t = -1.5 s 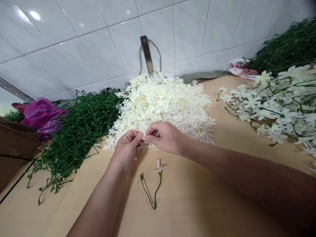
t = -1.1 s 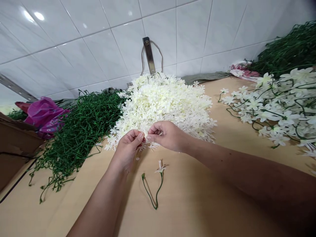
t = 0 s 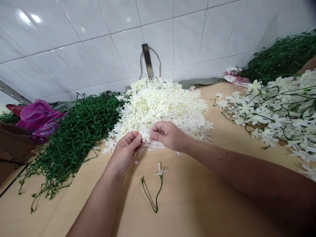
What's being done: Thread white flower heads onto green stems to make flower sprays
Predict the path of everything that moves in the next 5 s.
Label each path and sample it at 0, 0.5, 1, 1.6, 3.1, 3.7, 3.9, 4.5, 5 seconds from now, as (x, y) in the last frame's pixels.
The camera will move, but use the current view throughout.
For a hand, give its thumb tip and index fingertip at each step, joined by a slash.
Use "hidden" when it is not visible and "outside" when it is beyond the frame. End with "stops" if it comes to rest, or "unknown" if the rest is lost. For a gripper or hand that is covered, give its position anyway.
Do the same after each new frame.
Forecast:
white flower head: (146, 136) (145, 137) (145, 139) (148, 134) (119, 130) (135, 135) (135, 134) (139, 138) (139, 138)
left hand: (146, 137)/(141, 138) (147, 136)/(144, 136) (148, 138)/(145, 136) (144, 131)/(143, 133) (117, 128)/(125, 127) (134, 133)/(137, 134) (134, 134)/(136, 135) (140, 139)/(142, 134) (141, 139)/(142, 132)
right hand: (150, 134)/(151, 138) (147, 135)/(147, 135) (146, 139)/(146, 136) (150, 134)/(151, 130) (146, 141)/(145, 144) (141, 127)/(142, 130) (142, 129)/(139, 133) (145, 132)/(141, 135) (143, 134)/(142, 136)

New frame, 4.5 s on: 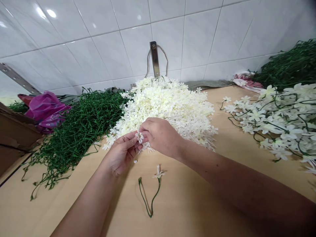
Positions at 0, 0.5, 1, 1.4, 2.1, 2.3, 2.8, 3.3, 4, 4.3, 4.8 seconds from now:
left hand: (141, 138)/(143, 133) (141, 139)/(143, 131) (144, 137)/(143, 131) (140, 136)/(137, 136) (137, 137)/(138, 133) (138, 137)/(137, 134) (139, 137)/(136, 133) (137, 136)/(136, 133) (141, 138)/(141, 136) (144, 140)/(143, 139) (141, 134)/(139, 137)
right hand: (146, 132)/(142, 135) (144, 134)/(143, 136) (147, 133)/(144, 136) (143, 133)/(142, 135) (144, 131)/(141, 132) (143, 133)/(140, 134) (143, 134)/(139, 134) (144, 133)/(139, 134) (144, 136)/(140, 137) (142, 139)/(138, 141) (140, 136)/(142, 136)

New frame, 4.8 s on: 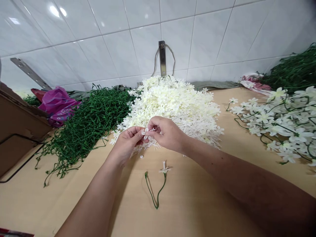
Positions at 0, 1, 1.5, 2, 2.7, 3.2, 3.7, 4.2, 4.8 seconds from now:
forked green stem with a white flower: (157, 198) (152, 175) (133, 148) (137, 142) (138, 145) (135, 148) (134, 145) (134, 147) (135, 148)
white flower head: (146, 134) (145, 137) (148, 133) (146, 138) (144, 138) (142, 144) (144, 137) (146, 139) (144, 140)
left hand: (149, 130)/(146, 133) (146, 170)/(148, 170) (144, 139)/(142, 140) (144, 143)/(140, 144) (144, 140)/(139, 144) (144, 143)/(139, 147) (143, 139)/(139, 145) stops
right hand: (148, 132)/(150, 133) (144, 138)/(148, 137) (145, 135)/(150, 133) (142, 137)/(149, 135) (145, 138)/(148, 138) (144, 145)/(146, 146) (141, 139)/(148, 139) (145, 138)/(150, 138) (141, 142)/(148, 141)

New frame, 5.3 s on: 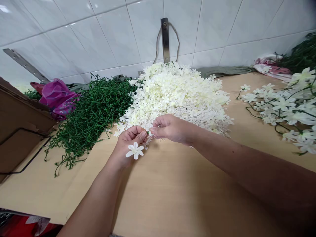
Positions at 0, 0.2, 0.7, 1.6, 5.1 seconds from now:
left hand: (151, 133)/(145, 137) (150, 134)/(145, 137) (150, 137)/(145, 140) (153, 131)/(148, 140) (112, 125)/(118, 125)

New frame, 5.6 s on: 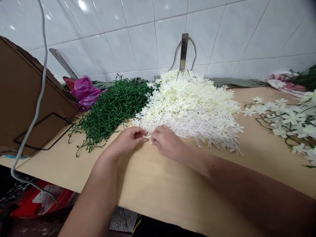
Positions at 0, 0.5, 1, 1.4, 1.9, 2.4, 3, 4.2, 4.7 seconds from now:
white flower head: (146, 137) (144, 130) (149, 129) (150, 130) (151, 129) (151, 131) (146, 127) (154, 129) (155, 131)
left hand: (146, 138)/(146, 137) (144, 130)/(144, 130) (150, 129)/(148, 128) (152, 129)/(149, 129) (152, 129)/(150, 129) (151, 129)/(148, 129) (147, 126)/(145, 126) (154, 130)/(155, 129) (155, 129)/(153, 134)
right hand: (155, 142)/(153, 143) (160, 134)/(157, 138) (155, 133)/(151, 132) (154, 133)/(151, 133) (153, 132)/(153, 130) (155, 133)/(156, 133) (161, 129)/(156, 129) stops

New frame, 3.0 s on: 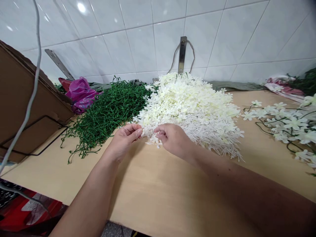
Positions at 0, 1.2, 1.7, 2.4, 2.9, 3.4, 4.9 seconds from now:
white flower head: (144, 132) (152, 134) (152, 136) (154, 137) (154, 134) (155, 135) (160, 126)
left hand: (144, 131)/(142, 131) (152, 135)/(153, 134) (153, 134)/(150, 139) (155, 137)/(151, 144) (154, 138)/(153, 144) (152, 135)/(153, 135) (135, 120)/(136, 124)
right hand: (159, 134)/(154, 134) (157, 133)/(156, 137) (157, 134)/(156, 135) (159, 135)/(157, 137) (157, 134)/(157, 134) (154, 135)/(157, 135) (158, 128)/(161, 127)

